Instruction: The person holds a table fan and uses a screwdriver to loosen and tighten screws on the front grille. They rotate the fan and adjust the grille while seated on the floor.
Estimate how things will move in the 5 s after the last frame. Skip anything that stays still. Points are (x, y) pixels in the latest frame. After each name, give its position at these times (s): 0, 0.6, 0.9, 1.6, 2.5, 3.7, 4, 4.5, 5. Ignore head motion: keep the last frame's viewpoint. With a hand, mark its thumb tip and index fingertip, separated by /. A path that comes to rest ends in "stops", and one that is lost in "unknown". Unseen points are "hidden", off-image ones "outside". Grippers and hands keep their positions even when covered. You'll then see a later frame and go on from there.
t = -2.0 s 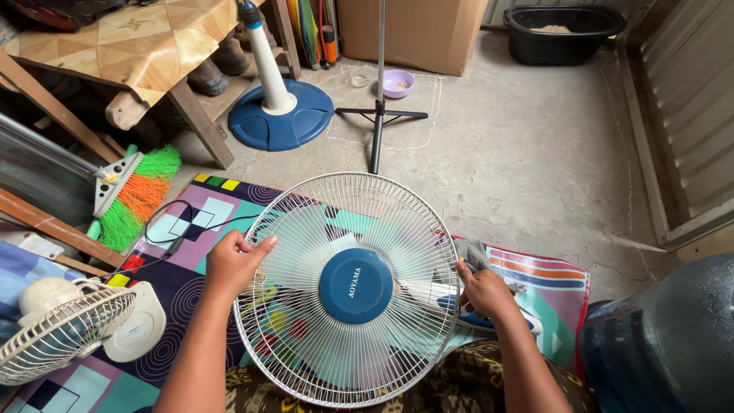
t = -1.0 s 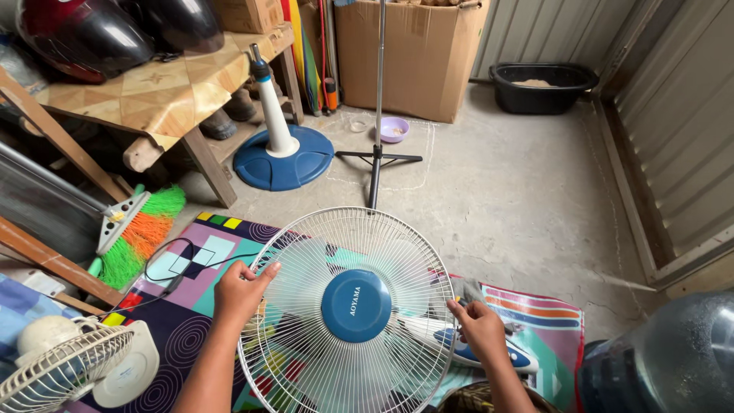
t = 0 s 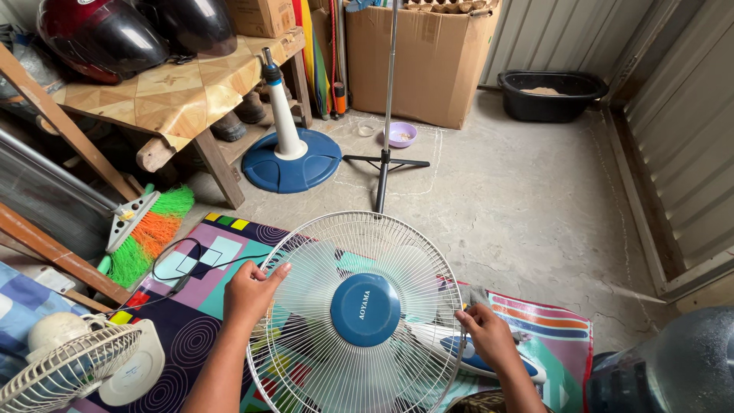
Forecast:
left hand: (289, 268)/(260, 287) (289, 268)/(262, 287) (289, 267)/(260, 287) (290, 269)/(262, 287) (282, 271)/(256, 290) (254, 285)/(258, 284) (255, 286)/(258, 285) (253, 287)/(256, 287) (243, 320)/(250, 295)
right hand: (457, 311)/(466, 324) (456, 309)/(467, 326) (458, 308)/(466, 324) (460, 309)/(461, 325) (468, 317)/(462, 317) (460, 326)/(459, 310) (459, 326)/(458, 310) (457, 333)/(455, 309) (468, 345)/(456, 309)

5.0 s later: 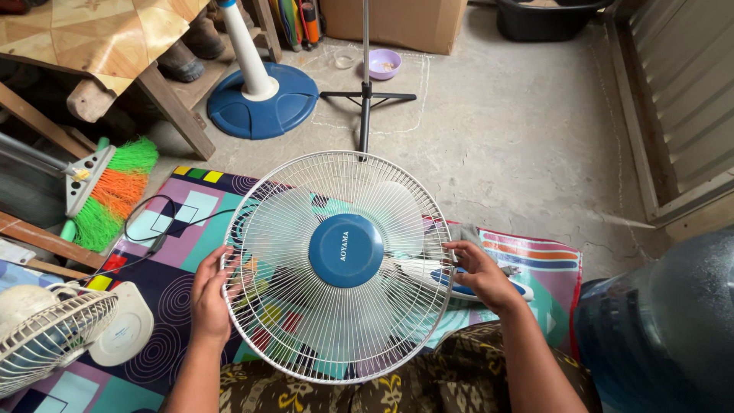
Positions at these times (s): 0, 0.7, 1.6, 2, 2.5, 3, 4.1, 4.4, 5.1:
white wire-grille fan with blue AOYAMA hub: (344, 252) (344, 251) (345, 249) (345, 245) (346, 241) (349, 241) (349, 243) (344, 242) (346, 270)
left hand: (222, 273)/(226, 246) (221, 266)/(227, 243) (221, 266)/(228, 243) (221, 263)/(227, 241) (222, 257)/(230, 236) (224, 256)/(232, 237) (223, 243)/(234, 239) (218, 250)/(231, 244) (221, 279)/(235, 257)
right hand: (455, 281)/(443, 246) (445, 278)/(442, 246) (442, 278)/(445, 249) (442, 274)/(445, 246) (439, 267)/(445, 242) (442, 265)/(446, 241) (441, 281)/(445, 256) (456, 269)/(459, 245) (448, 267)/(448, 247)

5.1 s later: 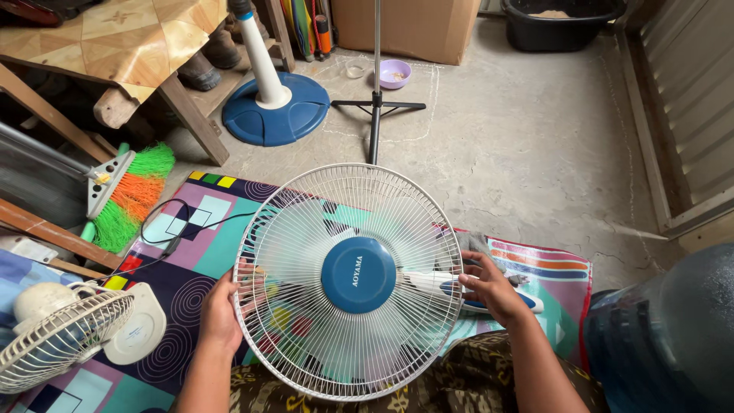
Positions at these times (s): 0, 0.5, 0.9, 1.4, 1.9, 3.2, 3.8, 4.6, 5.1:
white wire-grille fan with blue AOYAMA hub: (357, 276) (354, 288) (355, 294) (353, 291) (356, 277) (358, 265) (358, 262) (353, 278) (350, 279)
black and yellow screwdriver: hidden hidden hidden hidden hidden (492, 234) (475, 263) (506, 235) (493, 231)
left hand: (233, 283)/(248, 261) (233, 294)/(246, 267) (233, 297)/(247, 270) (232, 298)/(244, 271) (231, 283)/(249, 262) (234, 270)/(246, 250) (236, 260)/(241, 246) (258, 269)/(243, 253) (257, 272)/(239, 259)
right hand: (459, 275)/(459, 255) (463, 271)/(460, 265) (458, 277)/(456, 270) (457, 274)/(456, 268) (460, 265)/(456, 260) (488, 237)/(494, 231) (471, 246)/(469, 246) (505, 233)/(518, 212) (494, 231)/(511, 205)

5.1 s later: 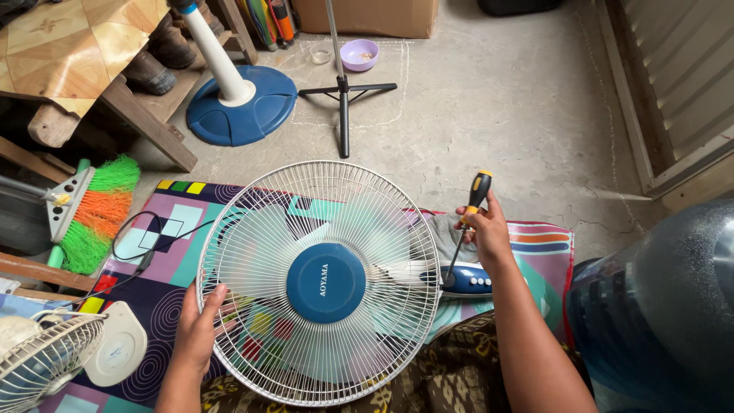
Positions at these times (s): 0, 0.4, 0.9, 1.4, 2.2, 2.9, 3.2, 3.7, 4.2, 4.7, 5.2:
white wire-grille fan with blue AOYAMA hub: (325, 282) (324, 283) (322, 284) (323, 285) (322, 301) (328, 300) (321, 300) (316, 304) stops
black and yellow screwdriver: (469, 216) (460, 215) (452, 215) (451, 217) (447, 227) (455, 227) (452, 231) (454, 231) (452, 233) (456, 239) (447, 235)
left hand: (221, 288)/(205, 275) (222, 285)/(204, 274) (220, 286)/(212, 275) (222, 287)/(213, 276) (219, 302)/(216, 286) (401, 245)/(388, 200) (439, 231)/(436, 225) (432, 244)/(426, 244) stops
right hand: (469, 216)/(485, 186) (460, 215)/(474, 185) (448, 216)/(465, 183) (454, 217)/(455, 193) (452, 212)/(447, 202) (442, 227)/(473, 178) (452, 216)/(470, 176) (452, 208)/(464, 177) (465, 202)/(467, 182) (471, 200)/(471, 186) (452, 208)/(457, 180)

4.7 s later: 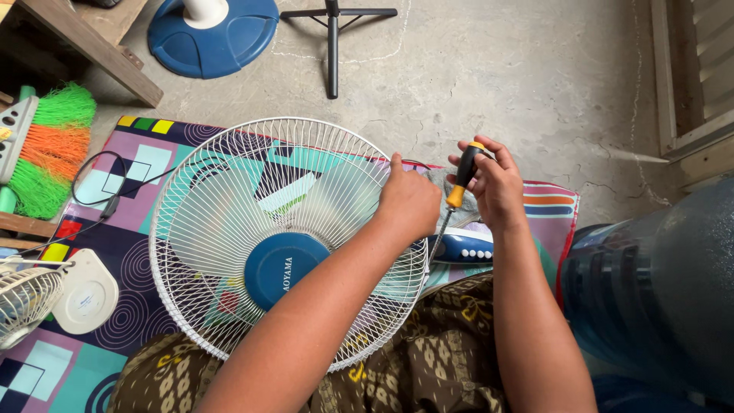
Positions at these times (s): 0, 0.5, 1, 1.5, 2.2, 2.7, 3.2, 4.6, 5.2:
black and yellow screwdriver: (455, 198) (446, 194) (442, 192) (442, 188) (446, 192) (452, 197) (448, 195) stops
left hand: (423, 208)/(420, 205) (425, 209)/(420, 204) (426, 211)/(413, 210) (429, 214)/(418, 201) (428, 218)/(417, 208) (435, 223)/(418, 212) (433, 228)/(415, 211) stops
right hand: (477, 155)/(479, 138) (454, 164)/(463, 130) (446, 177)/(464, 127) (443, 190)/(443, 149) (448, 201)/(438, 163) (435, 219)/(438, 193) (433, 220)/(438, 212) (427, 232)/(440, 228) (437, 228)/(437, 232)

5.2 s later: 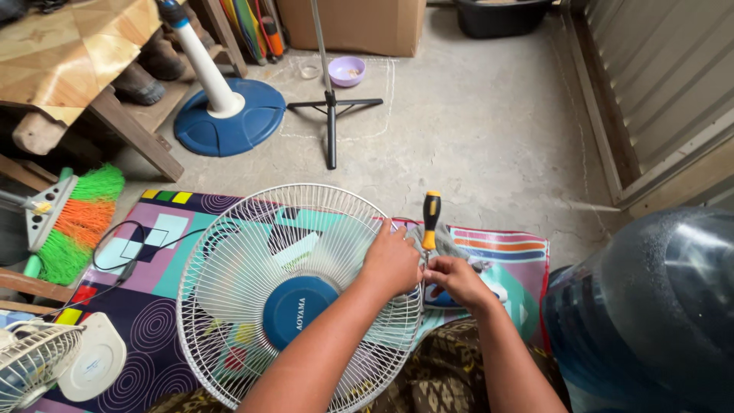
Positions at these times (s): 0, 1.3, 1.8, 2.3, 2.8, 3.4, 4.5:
right hand: (426, 273)/(426, 277) (428, 264)/(424, 243) (422, 265)/(424, 241) (420, 270)/(420, 243) (423, 268)/(426, 243) (423, 268)/(426, 245) (424, 265)/(419, 245)

